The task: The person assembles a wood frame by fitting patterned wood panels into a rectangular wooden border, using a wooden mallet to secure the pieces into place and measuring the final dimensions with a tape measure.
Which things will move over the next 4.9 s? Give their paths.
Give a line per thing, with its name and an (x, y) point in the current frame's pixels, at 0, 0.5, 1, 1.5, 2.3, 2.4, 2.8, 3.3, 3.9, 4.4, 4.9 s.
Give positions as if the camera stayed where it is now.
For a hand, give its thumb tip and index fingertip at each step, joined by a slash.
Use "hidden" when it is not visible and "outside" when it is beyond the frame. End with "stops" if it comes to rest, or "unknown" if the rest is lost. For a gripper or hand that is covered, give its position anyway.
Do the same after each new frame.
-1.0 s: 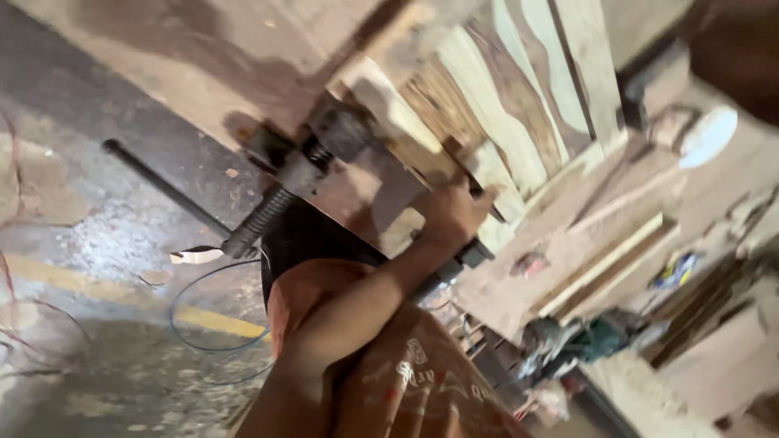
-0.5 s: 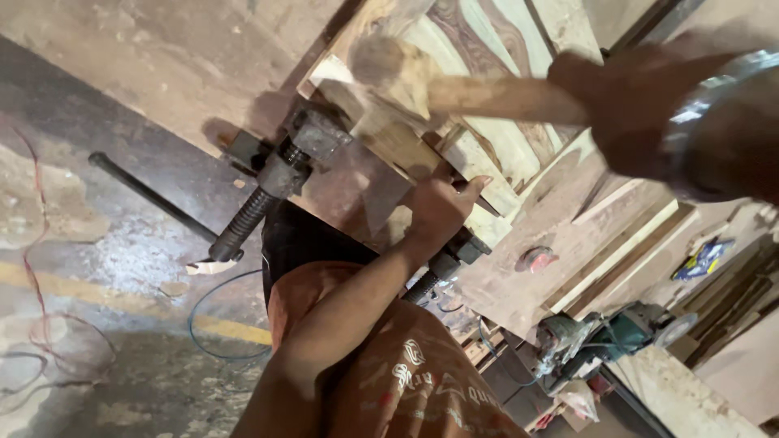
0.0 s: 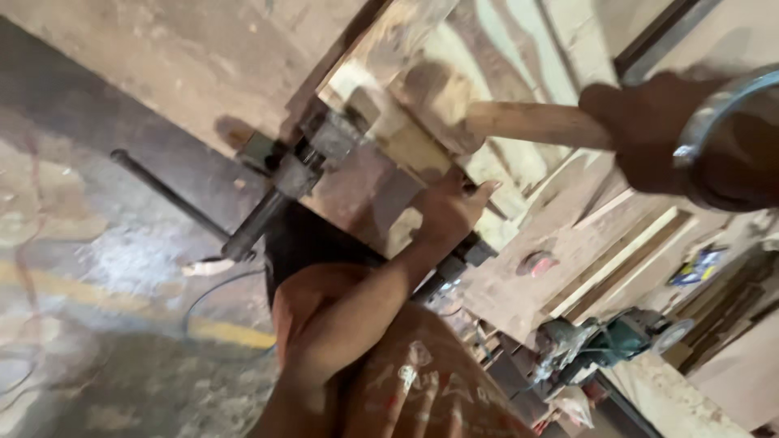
wooden mallet: (505, 119) (687, 179) (537, 264) (547, 292) stops
short pale wood block: (489, 176) (494, 182) (557, 236) (560, 244) (549, 265) (577, 298) (544, 291) (547, 324) stops
left hand: (499, 182)/(476, 164) (483, 184)/(452, 182) (442, 164)/(427, 150) (450, 158)/(430, 164) (455, 175)/(426, 186) (477, 209)/(460, 203) (477, 288)/(479, 257) (238, 206)/(186, 146) (218, 215)/(193, 214) (182, 208)/(149, 208) (142, 192)/(95, 152)
right hand: (618, 164)/(629, 127) (603, 262)/(617, 245) (469, 285)/(500, 274) (467, 245)/(495, 222) (492, 275)/(505, 258) (510, 306)/(548, 291) (455, 277)/(471, 270) (435, 281)/(440, 283) (343, 277)/(341, 290) (341, 256)/(344, 260) (442, 266)/(438, 270)

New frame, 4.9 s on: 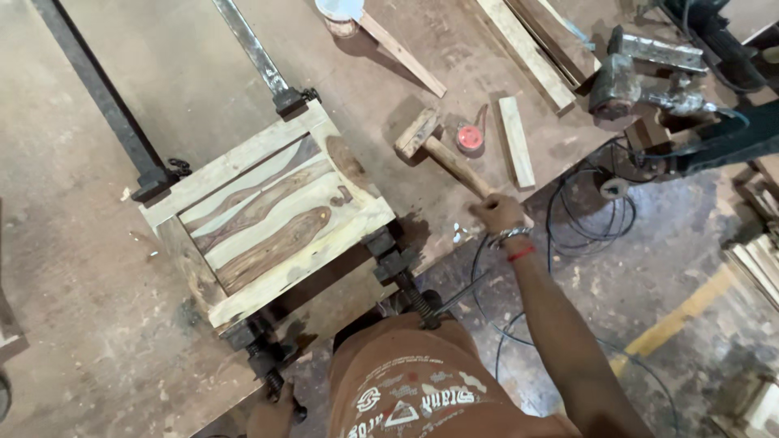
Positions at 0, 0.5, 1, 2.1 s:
round red tape measure: (470, 139) (470, 139) (467, 180) (410, 278)
left hand: (294, 379)/(276, 383) (302, 365)/(281, 361) (320, 342)/(302, 327) (361, 273)/(358, 253)
right hand: (470, 209)/(479, 211) (459, 131)/(465, 115) (462, 182)/(451, 164) (409, 280)/(403, 245)

